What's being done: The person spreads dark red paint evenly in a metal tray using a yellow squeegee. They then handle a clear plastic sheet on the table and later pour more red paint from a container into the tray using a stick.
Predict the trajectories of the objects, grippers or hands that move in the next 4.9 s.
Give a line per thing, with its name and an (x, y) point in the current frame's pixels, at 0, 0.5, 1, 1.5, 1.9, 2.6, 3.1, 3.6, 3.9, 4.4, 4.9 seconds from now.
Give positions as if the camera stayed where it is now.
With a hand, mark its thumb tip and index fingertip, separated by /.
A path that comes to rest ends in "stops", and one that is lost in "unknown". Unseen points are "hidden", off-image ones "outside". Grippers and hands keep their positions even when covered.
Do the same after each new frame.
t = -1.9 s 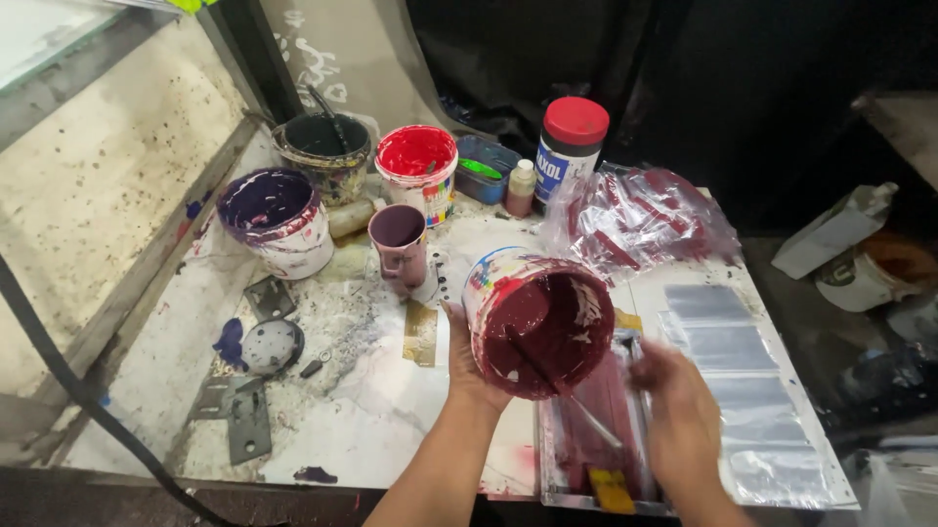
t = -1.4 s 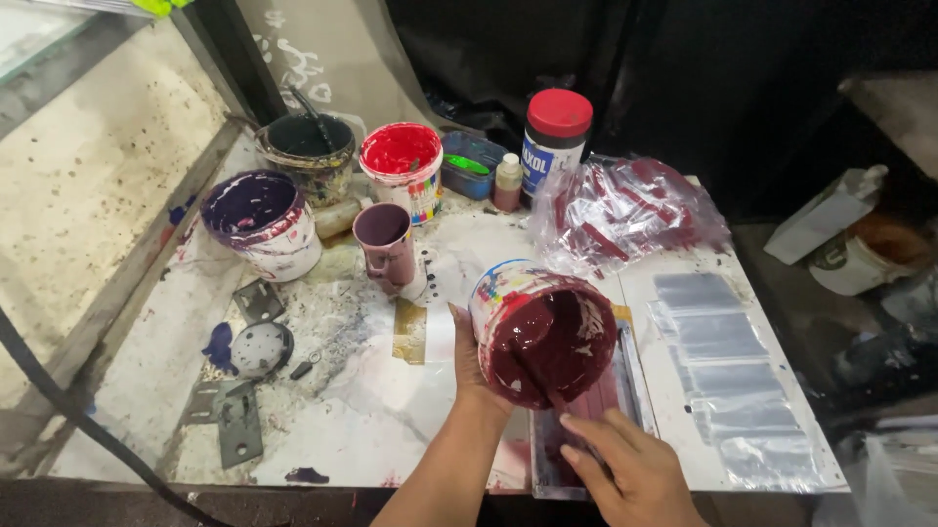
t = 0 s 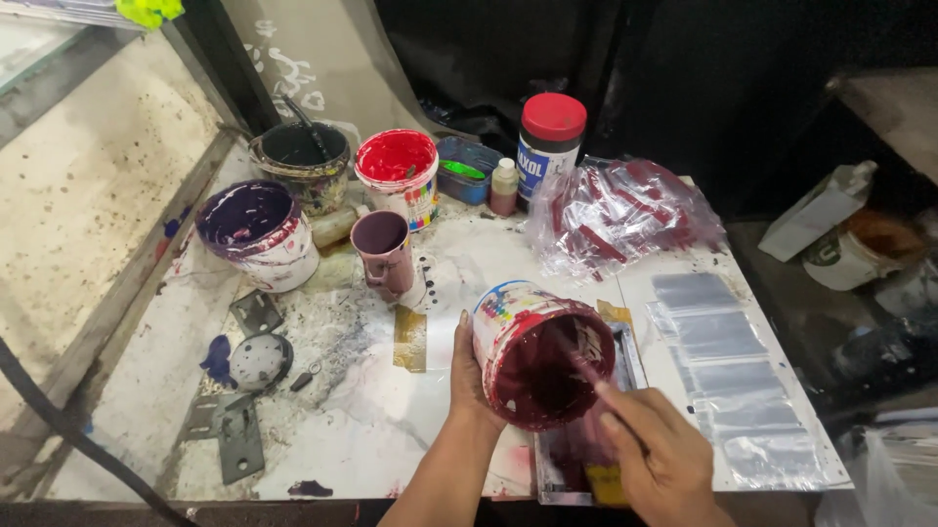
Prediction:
paint-coated stirring stick: (601, 384) (604, 392) (579, 409) (593, 406) (591, 398) (611, 400) (606, 404) (605, 385) (587, 411) (600, 398) (601, 399)
right hand: (607, 418)/(599, 386) (608, 419)/(600, 398) (588, 428)/(577, 407) (609, 425)/(594, 400) (608, 422)/(597, 394) (615, 420)/(606, 398) (618, 428)/(609, 401) (616, 423)/(609, 395) (611, 439)/(598, 412) (620, 431)/(603, 409) (606, 419)/(599, 403)

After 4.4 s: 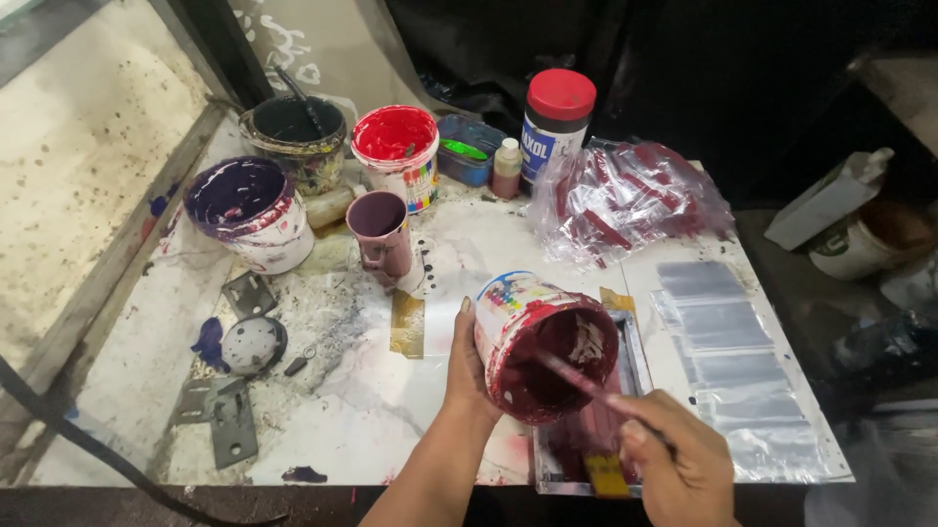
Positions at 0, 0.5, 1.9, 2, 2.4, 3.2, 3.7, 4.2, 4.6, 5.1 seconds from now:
paint-coated stirring stick: (604, 395) (604, 396) (594, 415) (610, 394) (633, 394) (622, 390) (595, 414) (595, 413) (609, 407) (612, 396)
right hand: (623, 430)/(607, 406) (608, 416)/(602, 400) (608, 434)/(595, 407) (622, 425)/(613, 398) (632, 417)/(625, 388) (626, 417)/(619, 391) (605, 431)/(593, 411) (617, 435)/(602, 411) (618, 434)/(610, 405) (611, 418)/(608, 400)

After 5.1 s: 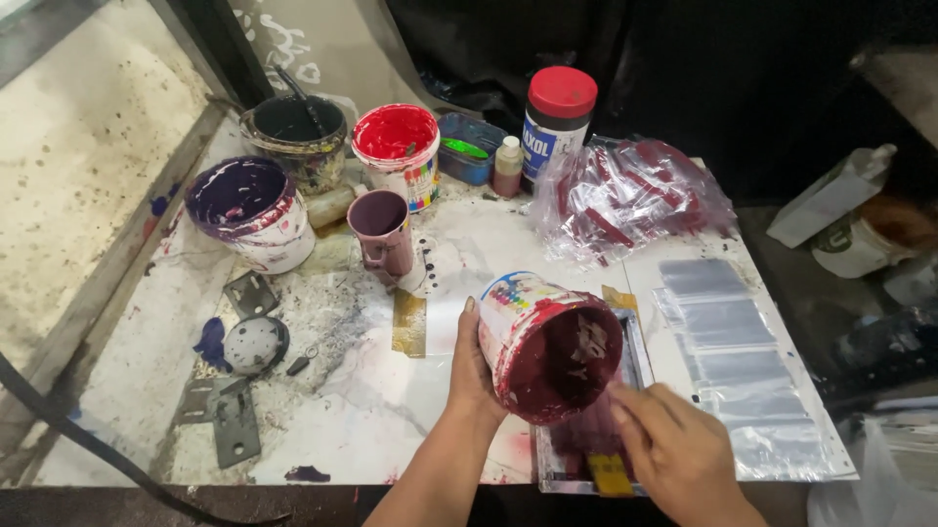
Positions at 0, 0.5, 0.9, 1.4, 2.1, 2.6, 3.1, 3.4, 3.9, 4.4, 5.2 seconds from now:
paint-coated stirring stick: (614, 391) (614, 390) (623, 385) (631, 375) (610, 398) (609, 393) (603, 396) (613, 390) (626, 379) (595, 402) (598, 404)
right hand: (613, 413)/(610, 395) (623, 418)/(619, 395) (625, 414)/(621, 393) (640, 414)/(635, 391) (617, 417)/(611, 392) (616, 413)/(605, 391) (628, 419)/(611, 398) (627, 414)/(617, 392) (629, 404)/(618, 385) (629, 420)/(613, 398) (611, 427)/(601, 410)

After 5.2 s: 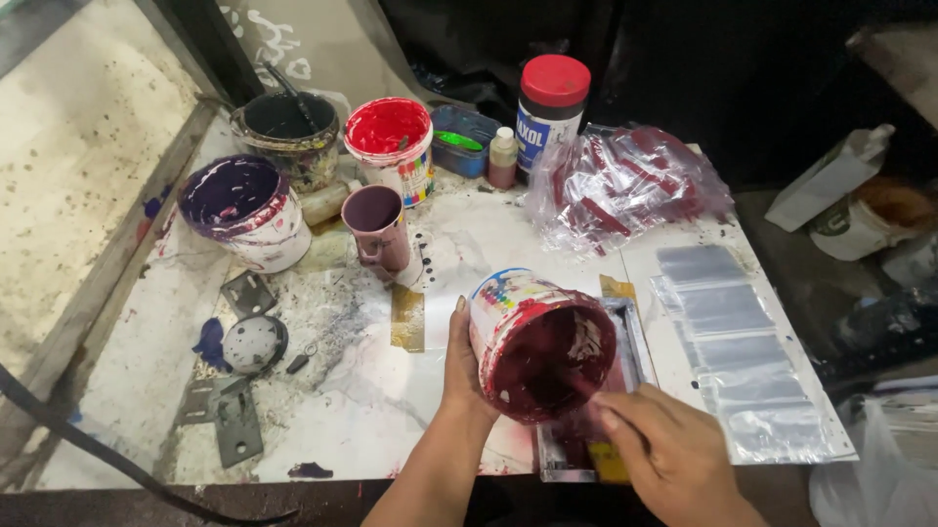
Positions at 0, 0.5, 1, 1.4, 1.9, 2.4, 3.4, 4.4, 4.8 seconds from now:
paint-coated stirring stick: (595, 395) (598, 402) (601, 401) (591, 402) (595, 396) (595, 391) (612, 375) (604, 394) (614, 379)
right hand: (608, 418)/(599, 401) (629, 424)/(611, 403) (608, 421)/(600, 401) (619, 421)/(603, 398) (612, 411)/(595, 396) (613, 410)/(599, 395) (625, 405)/(612, 385) (637, 402)/(614, 393) (629, 402)/(610, 390)

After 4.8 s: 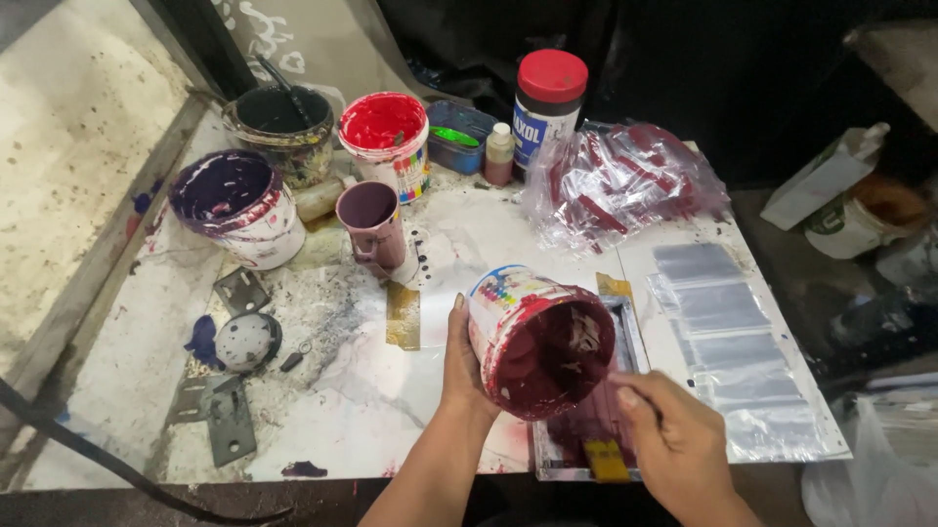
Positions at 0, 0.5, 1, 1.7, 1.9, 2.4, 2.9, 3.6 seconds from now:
white tub of dark red paint: (541, 343) (530, 335) (529, 332) (522, 325) (508, 317) (493, 324) (498, 325) (498, 331)
paint-coated stirring stick: (613, 378) (618, 380) (630, 368) (657, 349) (681, 342) (655, 372) stops
left hand: (464, 296)/(512, 290) (455, 297)/(501, 288) (451, 295)/(494, 283) (443, 294)/(485, 277) (430, 300)/(469, 281) (421, 306)/(455, 287) stops
right hand: (628, 401)/(609, 389) (662, 405)/(639, 390) (699, 421)/(681, 394) (757, 381)/(738, 377) (784, 380)/(765, 377) (717, 392)/(697, 387) (709, 393)/(691, 386) (693, 389)/(678, 380)

